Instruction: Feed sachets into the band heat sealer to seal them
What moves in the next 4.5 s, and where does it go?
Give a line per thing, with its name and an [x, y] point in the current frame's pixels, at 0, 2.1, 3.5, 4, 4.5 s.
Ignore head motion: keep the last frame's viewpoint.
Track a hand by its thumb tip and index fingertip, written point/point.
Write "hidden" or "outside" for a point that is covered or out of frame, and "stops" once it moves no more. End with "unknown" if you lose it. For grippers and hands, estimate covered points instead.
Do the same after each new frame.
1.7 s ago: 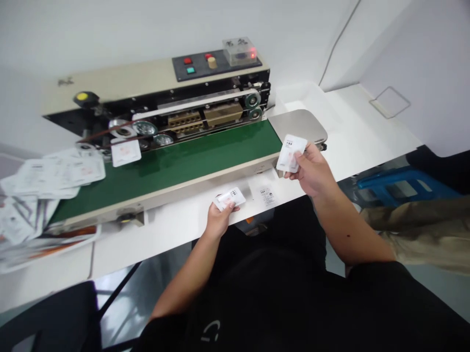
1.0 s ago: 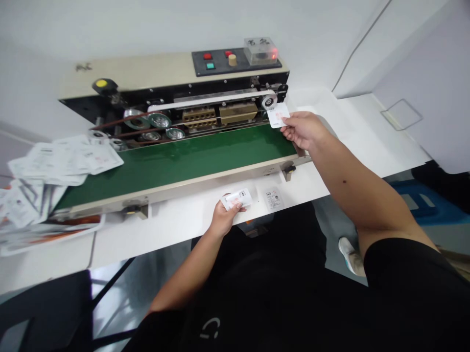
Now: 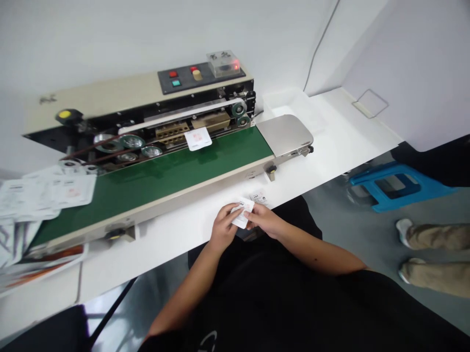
white printed sachet: [243, 212] [238, 128] [158, 154] stops
right hand: [241, 213]/[239, 211] [250, 129]/[248, 129] [273, 182]/[273, 178] [274, 183]/[272, 180] [266, 195]/[263, 194]

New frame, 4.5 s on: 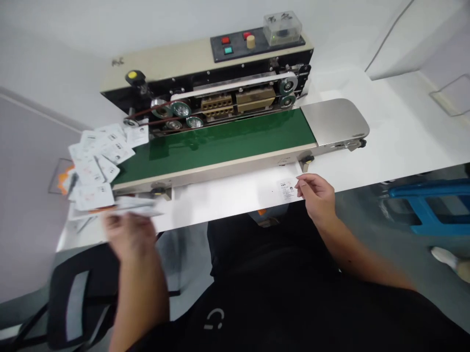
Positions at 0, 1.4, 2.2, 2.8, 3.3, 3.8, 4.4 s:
white printed sachet: [138, 206] [275, 186] [279, 188] [306, 170] [309, 102] [294, 100] [128, 142]
white printed sachet: [135, 207] [258, 185] [247, 189] [246, 186] [246, 186] [246, 187] [249, 191]
left hand: [169, 201]/[150, 206] [257, 188]/[256, 182] [251, 189]/[243, 187] [252, 193]/[249, 180] [253, 193]/[250, 179] [254, 193]/[251, 180] [248, 188]/[253, 179]
right hand: [298, 183]/[295, 181] [273, 183]/[275, 186] [282, 193]/[284, 188] [321, 169]/[304, 170] [319, 111]/[328, 100] [301, 110]/[311, 100] [274, 188]/[275, 185]

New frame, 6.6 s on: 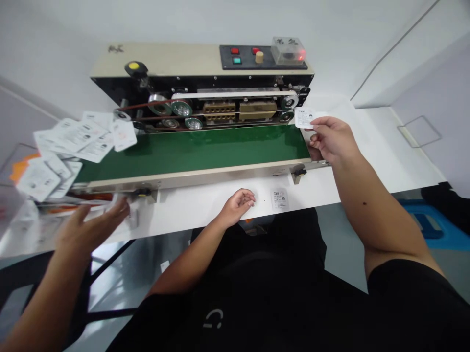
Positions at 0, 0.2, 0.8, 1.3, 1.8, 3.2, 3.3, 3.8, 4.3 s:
white printed sachet: [306, 118] [299, 117] [116, 137] [116, 137] [116, 137] [116, 137] [116, 137] hidden hidden
left hand: [253, 203]/[251, 198] [253, 203]/[252, 198] [253, 203]/[253, 199] [252, 203]/[251, 199] [235, 207]/[236, 207] [141, 205]/[129, 197] [143, 205]/[130, 198] [129, 203]/[110, 205] [140, 206]/[125, 197]
right hand: [311, 128]/[313, 124] [305, 128]/[307, 123] [293, 146]/[295, 145] [268, 203]/[268, 206] [269, 202]/[267, 203] [268, 214]/[265, 218] stops

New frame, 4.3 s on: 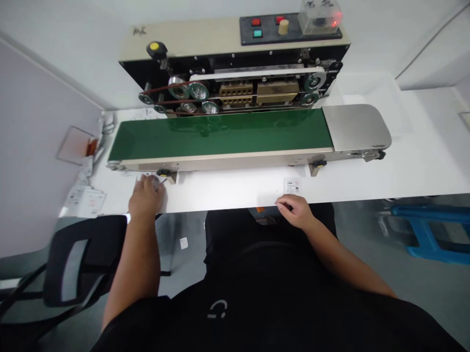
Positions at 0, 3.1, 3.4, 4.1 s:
white printed sachet: hidden [418, 165] [419, 168] [349, 203]
white printed sachet: hidden [411, 168] [410, 170] [340, 206]
left hand: [162, 186]/[150, 176] [211, 194]/[205, 187] [222, 194]/[221, 188] [286, 220]/[287, 201]
right hand: [279, 205]/[276, 208] [402, 167]/[414, 160] [417, 158]/[424, 156] [351, 194]/[354, 192]

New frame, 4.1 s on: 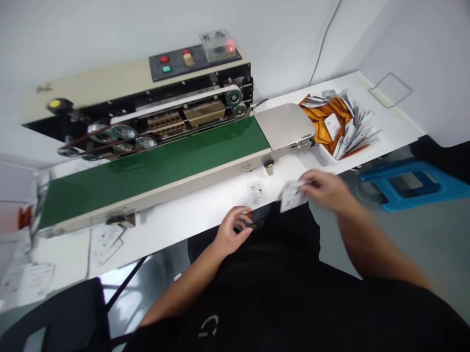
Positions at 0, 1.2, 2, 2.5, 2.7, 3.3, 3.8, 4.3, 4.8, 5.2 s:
white printed sachet: [293, 196] [248, 206] [222, 122] [211, 125] [36, 186] stops
white printed sachet: [292, 198] [225, 203] [217, 204] [216, 204] [211, 205] [214, 210] [220, 200] [220, 206] [180, 158] [212, 123]
left hand: [250, 228]/[247, 210] [220, 198]/[226, 204] [218, 200]/[223, 205] [218, 201]/[224, 205] [218, 201]/[223, 206] [223, 205]/[227, 204] [219, 208]/[222, 196] [226, 209]/[220, 209] [229, 211]/[231, 205] [228, 209]/[230, 204]
right hand: [296, 186]/[298, 183] [259, 206]/[261, 207] [264, 121]/[264, 116] [242, 118]/[243, 118] [240, 145]/[245, 138] [237, 210]/[238, 207] [243, 201]/[247, 204] [229, 211]/[232, 203] [262, 134]/[266, 136] [263, 113]/[261, 116]

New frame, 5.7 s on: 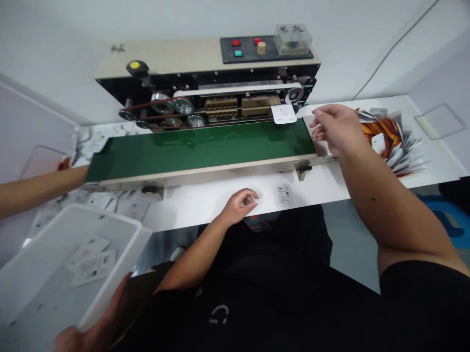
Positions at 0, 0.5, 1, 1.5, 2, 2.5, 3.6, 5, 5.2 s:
white printed sachet: [283, 195] [283, 195] [287, 195] [272, 210] [269, 208] [277, 207] [307, 108] [261, 117] [261, 117]
left hand: [256, 203]/[256, 199] [258, 203]/[257, 200] [261, 206]/[260, 203] [266, 215]/[266, 204] [263, 207]/[259, 207] [261, 208]/[262, 200] [263, 210]/[264, 204] [263, 205]/[262, 202] [263, 206]/[263, 203]
right hand: [313, 113]/[312, 115] [333, 191]/[333, 196] [293, 204]/[291, 192] [280, 214]/[269, 208] [277, 209]/[278, 214] [282, 204]/[287, 209] [317, 120]/[317, 115] [406, 178]/[416, 173] [395, 176]/[430, 168]

